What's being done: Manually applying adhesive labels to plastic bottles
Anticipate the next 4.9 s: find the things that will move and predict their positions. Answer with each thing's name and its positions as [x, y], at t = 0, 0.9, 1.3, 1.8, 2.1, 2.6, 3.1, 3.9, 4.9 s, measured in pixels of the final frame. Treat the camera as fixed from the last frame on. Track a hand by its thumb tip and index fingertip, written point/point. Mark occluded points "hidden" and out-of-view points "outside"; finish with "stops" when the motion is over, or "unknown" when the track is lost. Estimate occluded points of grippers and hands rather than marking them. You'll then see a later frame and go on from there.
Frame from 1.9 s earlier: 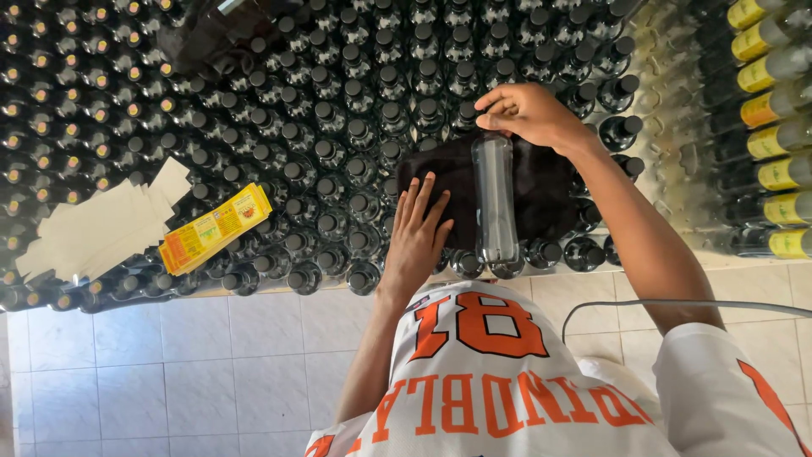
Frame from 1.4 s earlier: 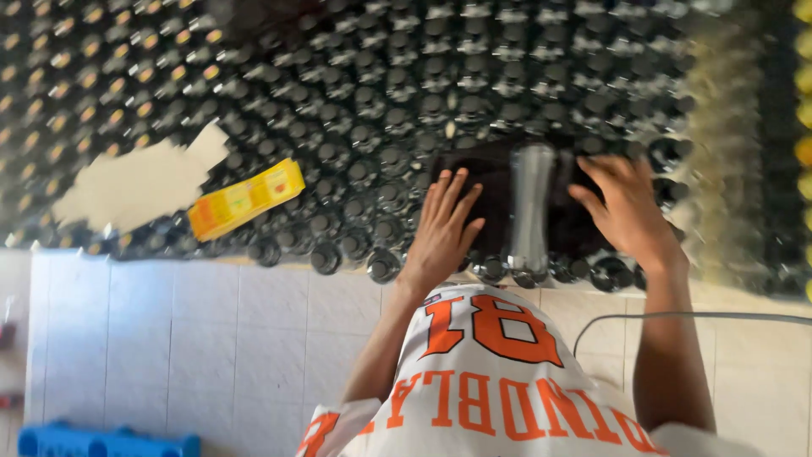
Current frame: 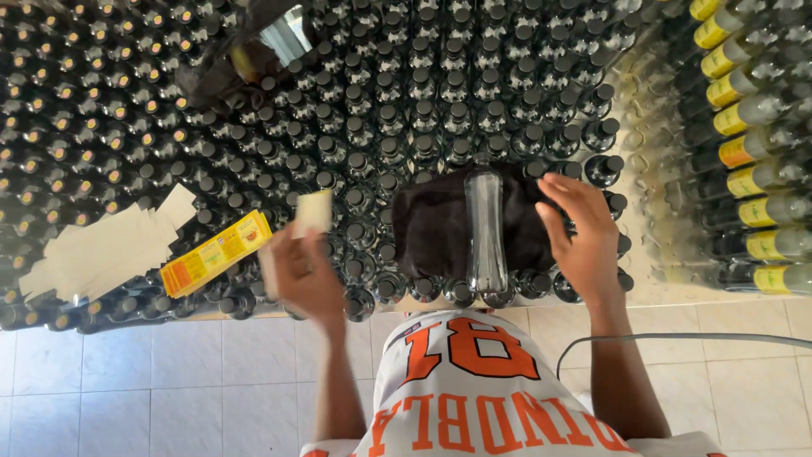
yellow adhesive label: [304, 222] [540, 257] [545, 252] [554, 255] [559, 252] [551, 238] [570, 242] [574, 230] [566, 251]
white label backing strip: hidden hidden hidden hidden hidden hidden hidden [521, 224] [529, 256]
left hand: [307, 231]/[293, 225] [513, 244]/[498, 219] [523, 242]/[506, 218] [528, 242]/[512, 217] [531, 245]/[517, 219] [544, 243]/[534, 223] [561, 253]/[549, 224] [506, 219]/[495, 200] [552, 307]/[538, 243]
right hand: [539, 204]/[540, 182] [519, 256]/[526, 231] [531, 253]/[541, 240] [534, 255]/[545, 238] [541, 245]/[549, 226] [558, 247]/[560, 233] [564, 249]/[575, 231] [570, 256]/[570, 249] [518, 287]/[525, 264]

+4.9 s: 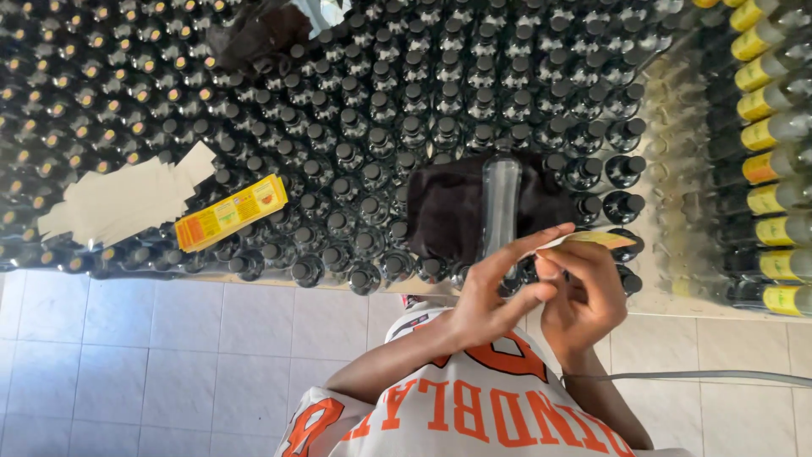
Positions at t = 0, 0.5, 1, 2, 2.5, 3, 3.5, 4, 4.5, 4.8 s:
yellow adhesive label: [586, 240] [471, 236] [417, 215] [457, 222] [436, 235] [440, 198] [476, 210] [460, 223] [482, 208] [486, 216]
white label backing strip: [546, 245] [443, 245] [411, 237] [443, 229] [430, 237] [253, 187] [112, 198] hidden hidden hidden
left hand: [567, 293]/[559, 230] [409, 222]/[444, 220] [384, 225]/[401, 205] [424, 229]/[440, 209] [413, 224]/[437, 221] [175, 206]/[191, 179] [28, 212]/[27, 212] [437, 268]/[430, 228] [447, 218]/[442, 203] [456, 216]/[453, 202]
right hand: [534, 272]/[542, 251] [481, 252]/[479, 248] [387, 272]/[412, 227] [428, 247]/[433, 236] [430, 246]/[430, 233] [493, 232]/[501, 221] [504, 234]/[510, 223] [479, 245]/[492, 226] [457, 279]/[457, 242] [493, 268]/[492, 252]

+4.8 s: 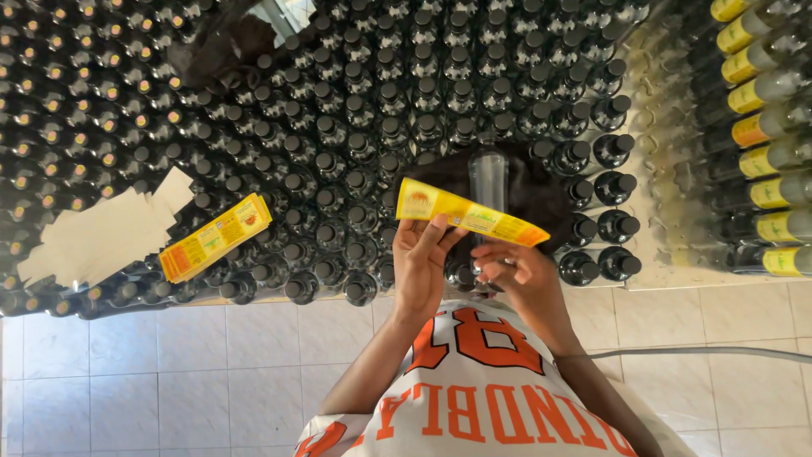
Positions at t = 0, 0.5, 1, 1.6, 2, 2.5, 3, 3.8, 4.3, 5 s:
clear plastic bottle with black cap: [488, 206] [488, 206] [488, 206] [488, 206] [488, 206] [488, 206] [488, 206] [488, 206] [519, 184] [547, 183]
yellow adhesive label: [471, 215] [499, 240] [499, 207] [495, 202] [496, 201] [496, 200] [496, 201] [495, 198] [526, 203] [544, 217]
left hand: [440, 218]/[436, 203] [472, 238]/[464, 224] [471, 209]/[459, 188] [470, 203]/[458, 186] [469, 201]/[458, 187] [470, 201]/[460, 187] [471, 201]/[460, 189] [476, 197]/[463, 204] [492, 197]/[476, 194] [521, 225]/[508, 213]
right hand: [483, 267]/[481, 249] [520, 243]/[524, 242] [513, 205]/[518, 207] [511, 201]/[516, 202] [512, 201]/[516, 200] [514, 201]/[517, 199] [513, 203]/[517, 200] [512, 201]/[518, 200] [518, 255]/[514, 197] [498, 238]/[520, 211]

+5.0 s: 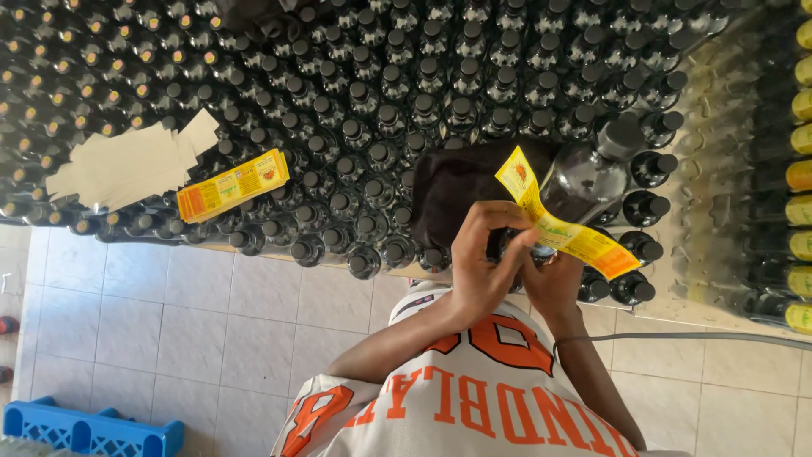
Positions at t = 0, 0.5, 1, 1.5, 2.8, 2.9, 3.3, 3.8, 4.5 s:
clear plastic bottle with black cap: [574, 197] [544, 213] [523, 213] [513, 215] [496, 197] [498, 196] [523, 198] [578, 208] [660, 225]
yellow adhesive label: [562, 231] [544, 252] [528, 258] [526, 251] [509, 218] [513, 219] [537, 215] [596, 223] [682, 240]
left hand: [537, 236]/[526, 221] [498, 213]/[514, 196] [501, 231]/[512, 183] [541, 261]/[519, 196] [532, 219]/[511, 175] [524, 210]/[523, 171] [581, 234]/[550, 167] [645, 245]/[605, 184] [742, 274]/[700, 226]
right hand: [511, 242]/[539, 219] [492, 241]/[550, 212] [494, 251]/[543, 219] [488, 238]/[519, 220] [485, 251]/[565, 194] [489, 247]/[568, 196] [526, 237]/[603, 207] [598, 238]/[671, 224] [700, 254]/[792, 245]

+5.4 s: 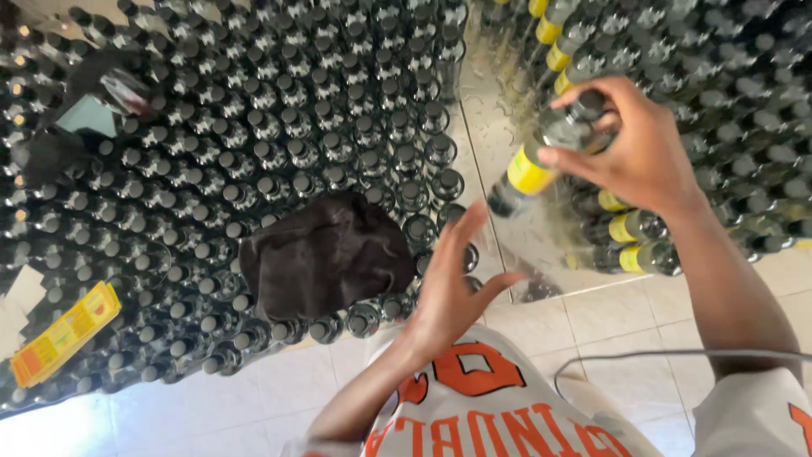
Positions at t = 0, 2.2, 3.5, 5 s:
left hand: [520, 281]/[480, 208] outside [180, 356]/[200, 349] [72, 348]/[70, 339]
right hand: [545, 151]/[566, 100] outside unknown

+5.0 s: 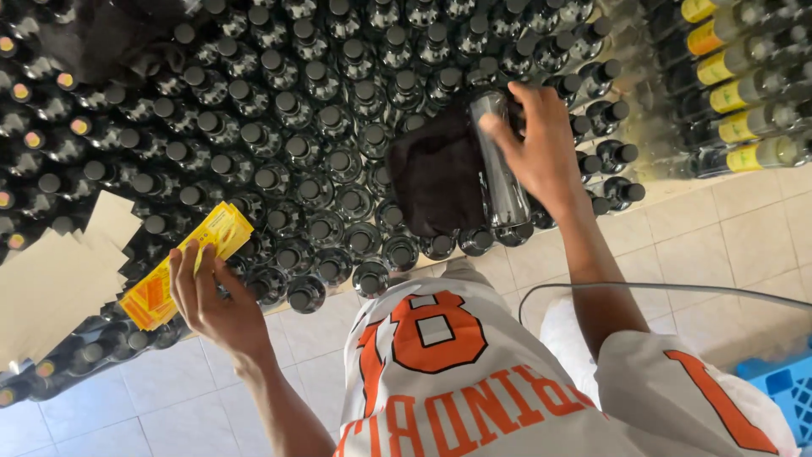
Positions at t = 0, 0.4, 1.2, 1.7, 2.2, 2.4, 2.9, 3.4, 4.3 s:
clear plastic bottle with black cap: [501, 163] [495, 147] [507, 135] stops
yellow adhesive label with white backing: [188, 265] [193, 261] [389, 199] [540, 175] [574, 161] [579, 164] [576, 176] [576, 162] [693, 140]
left hand: [216, 256]/[211, 247] [235, 261]/[232, 254] [371, 209]/[370, 201] [511, 173]/[496, 150] [545, 162]/[530, 150] [548, 159]/[537, 151] [561, 168]/[550, 159] [545, 159]/[535, 146] [721, 200]/[688, 158]
right hand: [485, 122]/[514, 88] [484, 164]/[526, 104] [537, 152]/[541, 122] [541, 164]/[545, 132] [562, 162]/[572, 127] [567, 159]/[571, 128] [574, 155]/[573, 148] [611, 170]/[610, 176] [682, 178]/[670, 171]

